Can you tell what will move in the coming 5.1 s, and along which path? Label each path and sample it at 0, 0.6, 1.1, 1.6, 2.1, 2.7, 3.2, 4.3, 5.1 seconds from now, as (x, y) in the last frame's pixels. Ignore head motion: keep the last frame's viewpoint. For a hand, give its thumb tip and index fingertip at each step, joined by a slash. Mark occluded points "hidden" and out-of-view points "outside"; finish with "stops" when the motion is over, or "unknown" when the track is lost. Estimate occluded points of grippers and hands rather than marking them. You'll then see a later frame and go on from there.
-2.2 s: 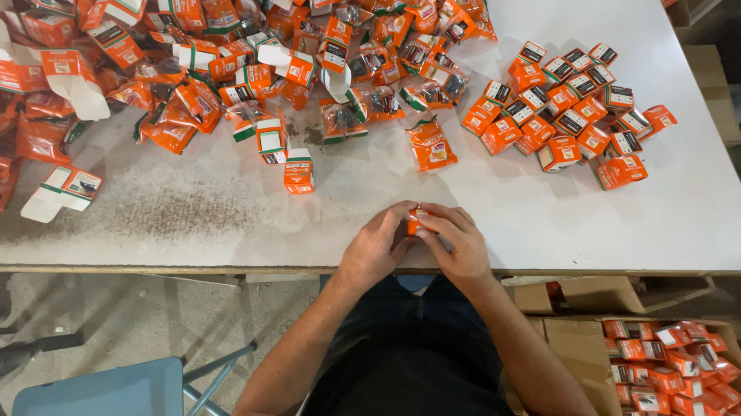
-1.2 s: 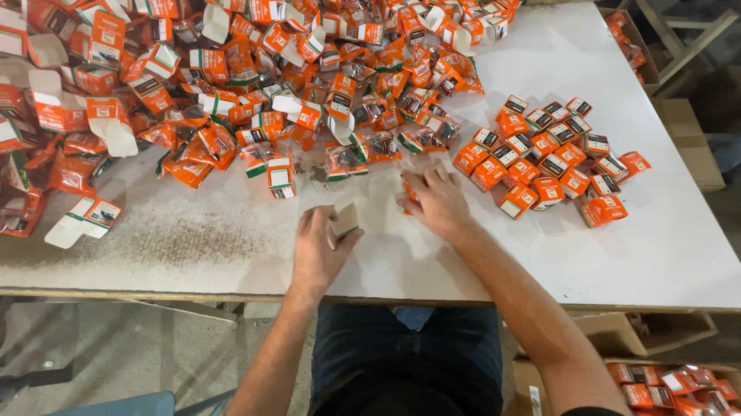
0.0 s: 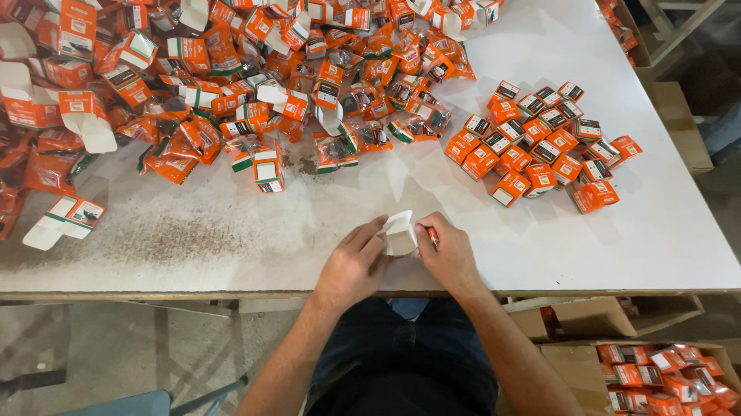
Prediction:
small orange carton: (399, 236) (402, 235) (402, 240) (404, 235) (409, 234) (408, 244) (407, 241) (480, 185) (480, 185)
small orange carton: (267, 170) (267, 170) (267, 170) (267, 170) (267, 170) (267, 170) (267, 170) (269, 161) (400, 232)
orange plastic pouch: (432, 236) (436, 245) (403, 240) (406, 237) (408, 234) hidden hidden hidden hidden
orange plastic pouch: (335, 151) (335, 151) (335, 151) (335, 151) (335, 151) (335, 151) (335, 151) (386, 229) (412, 250)
left hand: (389, 260)/(379, 248) (405, 255)/(399, 212) (402, 256)/(398, 224) (404, 256)/(400, 232) (402, 256)/(402, 237) (398, 259)/(394, 238) (401, 262)/(399, 250) (291, 174)/(268, 146) (399, 252)/(399, 222)
right hand: (417, 228)/(420, 226) (425, 258)/(452, 222) (403, 255)/(405, 228) (409, 244)/(406, 227) (412, 248)/(419, 220) (413, 256)/(412, 235) (411, 257)/(407, 239) (380, 240)/(387, 216) (399, 250)/(403, 230)

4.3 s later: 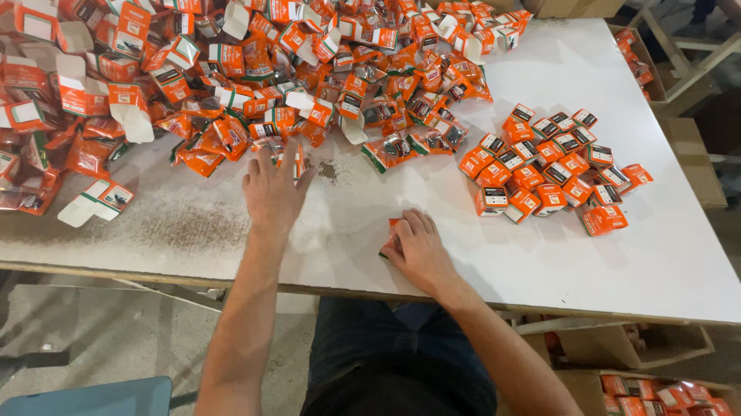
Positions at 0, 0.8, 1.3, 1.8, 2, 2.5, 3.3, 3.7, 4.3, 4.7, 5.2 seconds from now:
small orange carton: (289, 162) (409, 239) (411, 248) (409, 249) (408, 245) (411, 246) (416, 247) (420, 247) (421, 248) stops
orange plastic pouch: (395, 237) (419, 259) (443, 251) (436, 251) (432, 265) (412, 249) (414, 250) (420, 253) (420, 249) hidden hidden
left hand: (308, 177)/(289, 148) (405, 261)/(408, 230) (391, 265)/(394, 252) (412, 265)/(395, 255) (410, 260)/(404, 231) (409, 267)/(411, 223) (414, 268)/(413, 238) (409, 268)/(415, 247) (409, 271)/(409, 255) (411, 274)/(412, 239) (408, 276)/(413, 266)
right hand: (388, 248)/(397, 225) (406, 259)/(411, 239) (428, 241)/(433, 234) (425, 241)/(431, 234) (424, 273)/(440, 245) (403, 263)/(416, 236) (420, 258)/(420, 240) (417, 267)/(425, 237) (421, 266)/(437, 236) (421, 265)/(425, 249) (430, 275)/(424, 254)

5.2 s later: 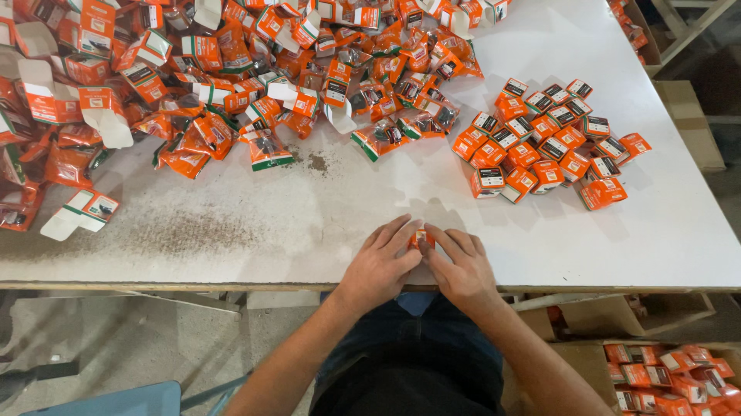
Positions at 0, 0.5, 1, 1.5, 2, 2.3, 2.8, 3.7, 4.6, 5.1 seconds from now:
small orange carton: (421, 240) (461, 158) stops
small orange carton: (302, 101) (302, 101) (299, 95) (383, 206) (413, 232) (409, 231) (412, 229) stops
orange plastic pouch: (380, 138) (375, 135) (403, 198) (437, 205) (442, 231) (437, 234) (442, 234) (416, 239) (415, 233) (418, 232)
left hand: (409, 264)/(414, 253) (345, 198)/(336, 176) (317, 94)/(307, 86) (388, 228)/(379, 206) (394, 247)/(409, 236) (397, 245)/(398, 233) (411, 245)/(407, 219) (410, 256)/(412, 225) stops
right hand: (431, 261)/(424, 241) (356, 143)/(365, 120) (400, 199)/(401, 192) (436, 198)/(430, 194) (425, 223)/(432, 219) (429, 223)/(430, 218) (441, 248)/(446, 217) (421, 229)/(421, 221) (410, 252)/(416, 235) (411, 237)/(429, 218)

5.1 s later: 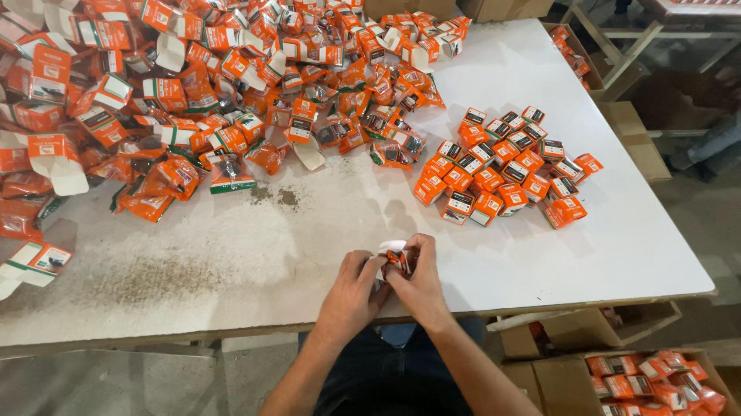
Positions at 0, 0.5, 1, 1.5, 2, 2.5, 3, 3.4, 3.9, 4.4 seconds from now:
small orange carton: (393, 260) (398, 260) (398, 259) (396, 258) (397, 265) (398, 267) (398, 264) (443, 189) stops
orange plastic pouch: (390, 155) (390, 155) (390, 155) (390, 155) (390, 155) (390, 155) (390, 155) (398, 155) (365, 232) hidden
left hand: (388, 285)/(384, 254) (392, 284)/(392, 263) (394, 282)/(395, 255) (390, 283)/(390, 256) (392, 285)/(394, 265) (391, 284)/(384, 256) (386, 290)/(391, 274) (395, 175)/(396, 141) (314, 140)/(312, 123) (333, 165)/(331, 128)
right hand: (389, 265)/(406, 245) (411, 270)/(420, 239) (404, 278)/(412, 248) (403, 275)/(407, 246) (403, 275)/(402, 258) (399, 284)/(396, 259) (399, 286)/(398, 270) (425, 194)/(427, 176) (363, 237)/(365, 212) (377, 256)/(371, 250)

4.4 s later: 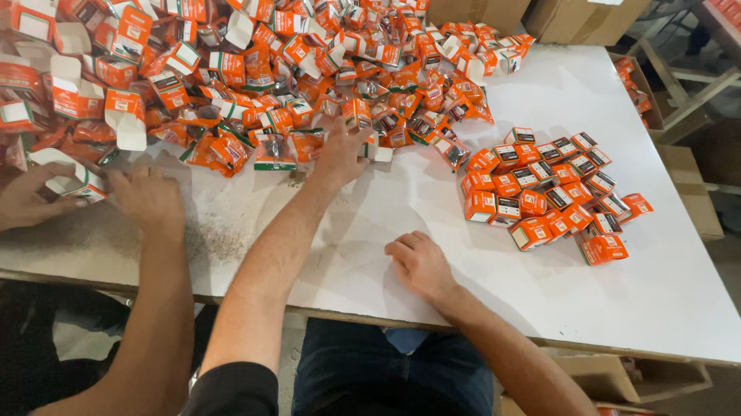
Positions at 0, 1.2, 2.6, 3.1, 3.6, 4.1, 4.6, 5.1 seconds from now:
small orange carton: (355, 116) (406, 232) (408, 261) (412, 266) (415, 265) (413, 262) (413, 272) (415, 273)
left hand: (368, 162)/(373, 126) (398, 234)/(396, 225) (417, 286)/(409, 252) (404, 284)/(404, 249) (404, 286)/(416, 266) (406, 288)/(409, 269) (402, 285)/(397, 263) (404, 288)/(402, 266)
right hand: (396, 258)/(391, 252) (412, 231)/(418, 220) (417, 272)/(424, 254) (408, 283)/(416, 252) (409, 285)/(420, 254) (417, 273)/(413, 257) (410, 285)/(410, 263) (415, 283)/(412, 267)

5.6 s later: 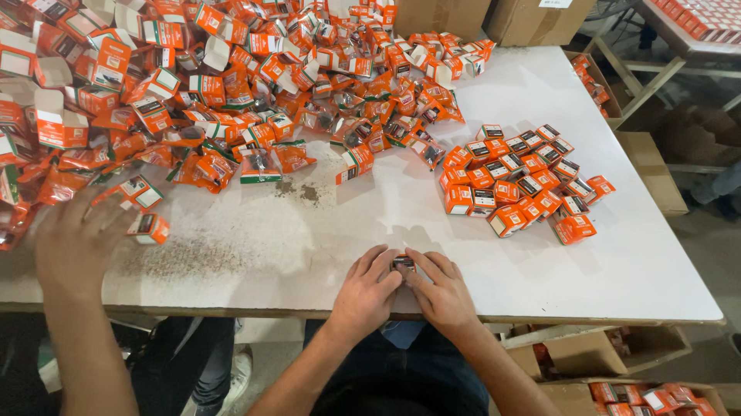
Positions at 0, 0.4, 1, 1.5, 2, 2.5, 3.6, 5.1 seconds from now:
small orange carton: (403, 266) (476, 218) (470, 223) stops
small orange carton: (357, 162) (357, 161) (338, 190) (338, 250) (377, 253) (396, 262) (395, 260) (397, 266)
orange plastic pouch: (426, 150) (426, 150) (386, 180) (393, 255) (410, 292) (421, 266) (422, 268) (397, 269)
left hand: (394, 287)/(397, 276) (364, 180)/(354, 152) (340, 205)/(334, 177) (348, 259)/(321, 231) (372, 269)/(365, 232) (380, 281)/(393, 267) (396, 280)/(394, 238) (403, 284)/(398, 252)
right hand: (412, 286)/(402, 265) (419, 202)/(423, 178) (377, 181)/(386, 164) (389, 258)/(389, 244) (403, 265)/(395, 249) (411, 267)/(406, 259) (412, 289)/(418, 259) (404, 262)/(409, 254)

